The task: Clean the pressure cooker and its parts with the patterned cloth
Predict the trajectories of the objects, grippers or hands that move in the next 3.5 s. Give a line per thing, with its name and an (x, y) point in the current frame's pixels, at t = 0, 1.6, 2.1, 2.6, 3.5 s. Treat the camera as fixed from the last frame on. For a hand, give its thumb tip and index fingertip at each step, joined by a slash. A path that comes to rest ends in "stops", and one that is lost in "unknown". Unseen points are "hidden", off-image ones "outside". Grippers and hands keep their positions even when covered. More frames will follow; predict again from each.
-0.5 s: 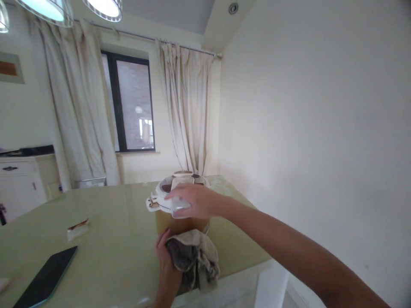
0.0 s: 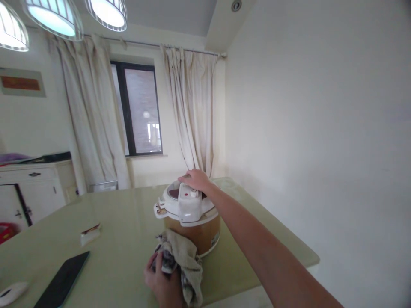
patterned beige and purple cloth: (182, 263) (165, 273) (191, 284) (196, 273) (204, 256)
gold pressure cooker body: (193, 233) (203, 256) stops
white pressure cooker lid: (189, 199) (200, 212) stops
left hand: (169, 259)/(161, 250) (158, 249)/(148, 252) (188, 270)/(169, 255) unknown
right hand: (177, 179)/(185, 178) (187, 190)/(188, 190) (179, 197)/(182, 189) (180, 181)/(181, 181) (181, 182)/(182, 187)

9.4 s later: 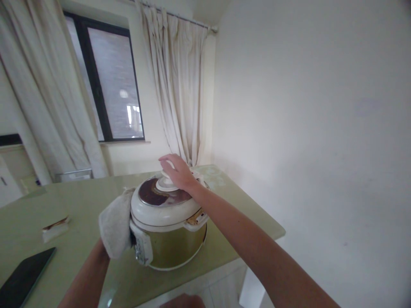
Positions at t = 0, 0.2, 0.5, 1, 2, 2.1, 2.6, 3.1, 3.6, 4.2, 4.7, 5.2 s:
patterned beige and purple cloth: hidden (123, 249) (138, 230) (176, 196) (176, 263) (200, 239) (167, 250) (167, 262) (167, 202) (167, 207) (126, 203) (111, 246)
right hand: (161, 162)/(157, 162) (163, 160)/(159, 160) (135, 205)/(139, 177) (183, 188)/(174, 179) (184, 268)/(180, 259) (197, 245)/(198, 229) (175, 275)/(172, 254) (169, 273)/(169, 251) (184, 193)/(181, 180) unknown

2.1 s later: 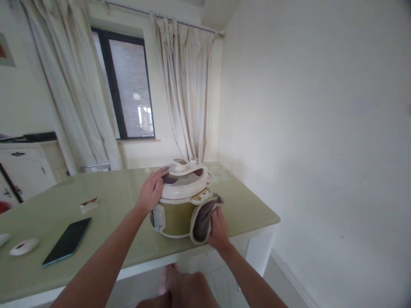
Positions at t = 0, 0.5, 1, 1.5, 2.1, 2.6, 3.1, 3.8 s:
patterned beige and purple cloth: (204, 219) (176, 224) (176, 233) (177, 183) (178, 185) (144, 186) (133, 217) (133, 217)
white pressure cooker lid: (184, 179) (184, 179) (184, 179) (184, 179) (184, 179) (184, 179) (175, 173) (172, 174)
left hand: (162, 177)/(170, 172) (161, 176)/(167, 171) (161, 176)/(166, 169) (155, 169)/(166, 169) (173, 181)/(158, 155) (146, 186)/(142, 180) (159, 223)/(144, 200) (164, 224)/(147, 200)
right hand: (201, 224)/(202, 211) (182, 243)/(180, 228) (178, 241)/(178, 225) (191, 177)/(188, 167) unknown

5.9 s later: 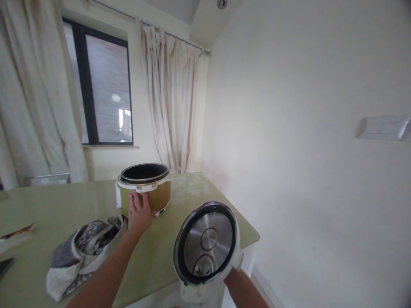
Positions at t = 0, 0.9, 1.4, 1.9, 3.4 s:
patterned beige and purple cloth: (85, 251) (85, 251) (98, 238) (83, 209) (166, 218)
white pressure cooker lid: (207, 244) (150, 248) (156, 243) (157, 243) (141, 301)
left hand: (160, 205)/(145, 191) (116, 256)/(119, 245) (103, 241)/(94, 231) (76, 208)/(74, 202) unknown
right hand: (226, 228)/(209, 227) (179, 222)/(174, 226) (189, 225)/(190, 222) (192, 227)/(192, 222) (229, 135)/(226, 137)

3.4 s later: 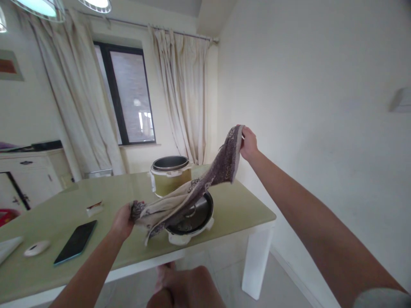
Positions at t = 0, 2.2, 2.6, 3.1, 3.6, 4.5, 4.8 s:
patterned beige and purple cloth: (191, 195) (165, 213) (179, 206) (180, 211) (204, 177) (196, 174) (197, 178)
right hand: (241, 124)/(238, 127) (193, 140)/(194, 144) (173, 151)/(175, 158) (174, 160)/(177, 158) (197, 101)/(199, 106) (227, 115)/(228, 121) (227, 120)/(229, 125)

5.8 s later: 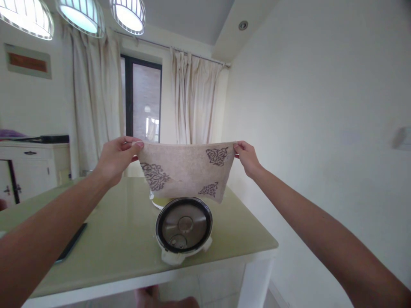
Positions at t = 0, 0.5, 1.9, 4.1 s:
patterned beige and purple cloth: (186, 169) (184, 212) (207, 210) (193, 214)
left hand: (146, 144)/(141, 144) (150, 156)/(140, 158) (188, 182)/(186, 178) (156, 227)/(155, 220)
right hand: (231, 143)/(231, 147) (219, 152)/(220, 155) (214, 163)/(211, 158) (183, 216)/(184, 203)

